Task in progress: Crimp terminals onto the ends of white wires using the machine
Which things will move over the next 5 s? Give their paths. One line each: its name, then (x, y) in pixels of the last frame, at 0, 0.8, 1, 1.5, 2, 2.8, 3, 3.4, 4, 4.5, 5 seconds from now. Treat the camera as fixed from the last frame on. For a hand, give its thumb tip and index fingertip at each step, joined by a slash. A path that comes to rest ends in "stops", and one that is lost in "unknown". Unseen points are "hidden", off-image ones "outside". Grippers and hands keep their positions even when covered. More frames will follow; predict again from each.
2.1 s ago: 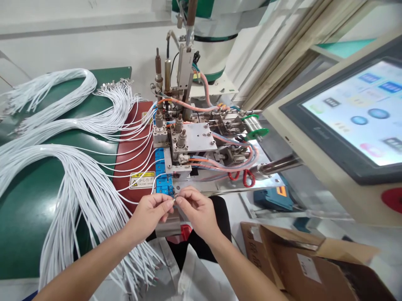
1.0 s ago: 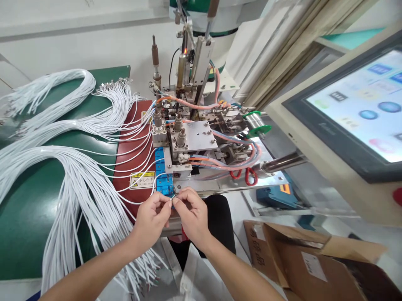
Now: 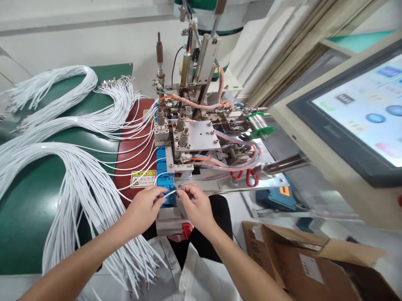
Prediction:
white wire: (168, 194) (168, 190) (168, 190) (168, 189) (161, 175) stops
white wire: hidden hidden hidden hidden hidden (180, 200) (179, 200) (178, 208) (174, 201) stops
left hand: (164, 198)/(170, 193) (160, 191)/(164, 194) (159, 191)/(164, 194) (160, 193)/(163, 193) (145, 238)/(142, 247) (179, 203)/(182, 193) (178, 205)/(183, 202) (180, 211)/(183, 214) (175, 203)/(179, 207) (174, 202)/(178, 201) (173, 204)/(177, 206)
right hand: (180, 190)/(180, 196) (181, 188)/(179, 194) (178, 183)/(180, 193) (184, 179)/(183, 190) (198, 180)/(195, 194) (188, 199)/(184, 196) (184, 201)/(183, 203) (184, 206)/(186, 210) (179, 200)/(178, 203) (180, 198)/(178, 204) (176, 200)/(181, 206)

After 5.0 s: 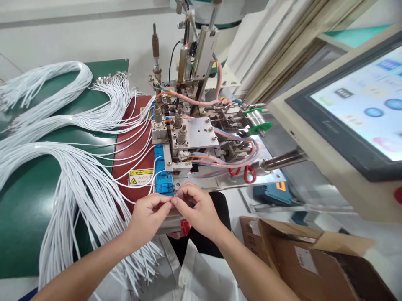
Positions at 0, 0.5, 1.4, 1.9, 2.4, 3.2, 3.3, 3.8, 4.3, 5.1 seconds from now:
white wire: (171, 199) (169, 197) (167, 190) (166, 189) (166, 189) (166, 189) (167, 189) (167, 189) (167, 189) (158, 173)
left hand: (171, 203)/(176, 204) (167, 199)/(170, 201) (159, 191)/(163, 192) (158, 189)/(163, 192) (158, 191)/(163, 192) (159, 191)/(164, 192) (159, 192)/(164, 193) (156, 194)/(162, 192) (155, 196)/(172, 188) (146, 224)/(152, 218)
right hand: (175, 198)/(179, 204) (174, 195)/(177, 204) (179, 188)/(177, 192) (179, 187)/(179, 194) (176, 181)/(177, 187) (180, 180)/(180, 191) (176, 181)/(180, 194) (180, 181)/(181, 192) (176, 181)/(182, 193) (197, 180)/(192, 192)

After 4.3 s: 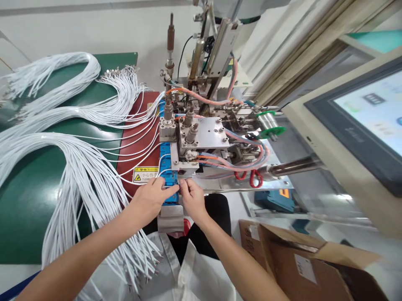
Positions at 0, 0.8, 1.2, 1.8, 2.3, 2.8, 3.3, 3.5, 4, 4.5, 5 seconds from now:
white wire: (171, 187) (163, 170) stops
white wire: hidden hidden hidden hidden (162, 237) (176, 222) (170, 210) (180, 212) (179, 205) stops
white wire: hidden hidden hidden hidden (160, 249) (177, 226) (178, 230) (175, 252) (181, 228) (176, 229) hidden
left hand: (158, 194)/(176, 187) (149, 222)/(155, 216) (136, 231)/(140, 236) (143, 243)/(144, 249) (150, 228)/(154, 230) (160, 222)/(169, 226) (158, 212)/(164, 217) (169, 213)/(175, 211) (176, 208)/(182, 204) (177, 209)/(183, 196) (181, 210)/(183, 212)
right hand: (181, 180)/(186, 193) (204, 181)/(197, 192) (204, 186)/(200, 198) (205, 190)/(204, 203) (205, 190)/(202, 203) (208, 221)/(188, 215) (189, 232)/(184, 227) (197, 292)/(179, 261) (207, 241)/(208, 254) (181, 205)/(182, 213) (186, 205)/(183, 208)

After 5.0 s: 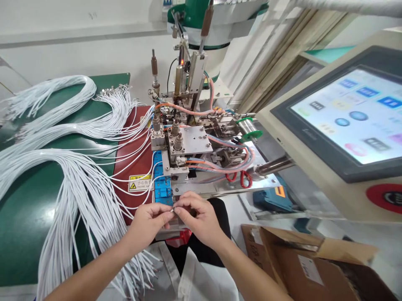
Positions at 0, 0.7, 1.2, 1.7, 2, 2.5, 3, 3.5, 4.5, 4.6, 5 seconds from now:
white wire: (171, 210) (169, 204) (169, 204) (169, 202) (169, 200) (169, 202) (166, 195) (165, 192) (166, 192) (165, 192) (158, 178)
left hand: (174, 212)/(176, 215) (169, 207)/(173, 208) (169, 207)/(173, 207) (166, 207)/(169, 211) (166, 206)/(171, 203) (167, 207)/(173, 207) (159, 201)/(163, 197) (156, 194)/(161, 195) (155, 196)/(160, 195) (156, 197)/(161, 196) (149, 204)/(157, 194)
right hand: (178, 208)/(175, 211) (176, 204)/(175, 208) (175, 205)/(173, 208) (174, 200)/(176, 209) (176, 199)/(173, 202) (174, 202)/(173, 206) (178, 194)/(177, 199) (176, 191)/(177, 197) (175, 186)/(178, 198) (180, 184)/(180, 194) (200, 182)/(193, 192)

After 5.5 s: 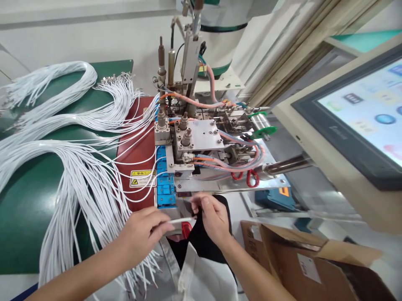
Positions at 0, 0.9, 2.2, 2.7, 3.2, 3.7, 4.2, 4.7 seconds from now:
white wire: (180, 221) (174, 202) (170, 198) (171, 200) (170, 199) (172, 197) (169, 192) (169, 191)
left hand: (169, 225)/(171, 227) (175, 204)/(180, 205) (168, 201)/(171, 201) (168, 205)/(174, 202) (167, 203)/(168, 203) (169, 205)/(171, 191) (161, 196)/(169, 193) (160, 191)/(166, 192)
right hand: (205, 196)/(191, 202) (183, 203)/(179, 202) (177, 199)/(174, 202) (177, 198)/(177, 205) (174, 202)/(174, 211) (178, 200)/(175, 204) (181, 190)/(180, 195) (180, 189)/(179, 194)

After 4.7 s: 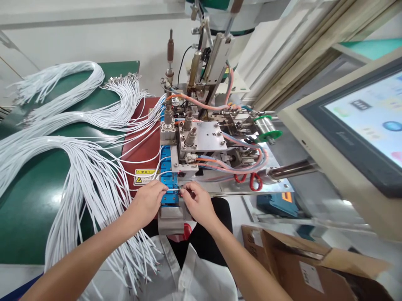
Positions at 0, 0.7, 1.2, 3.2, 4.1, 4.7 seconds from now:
white wire: (172, 190) (173, 189) (172, 189) (165, 174) stops
white wire: hidden hidden hidden (144, 238) (178, 199) (177, 196)
left hand: (164, 189)/(169, 191) (164, 189)/(169, 191) (164, 189)/(167, 190) (141, 227)/(137, 231) (175, 203)/(180, 201) (174, 198)/(179, 196)
right hand: (183, 189)/(183, 194) (182, 185)/(180, 189) (183, 185)/(182, 192) (205, 186)/(202, 199) (186, 196)/(183, 198) (185, 196)/(184, 200)

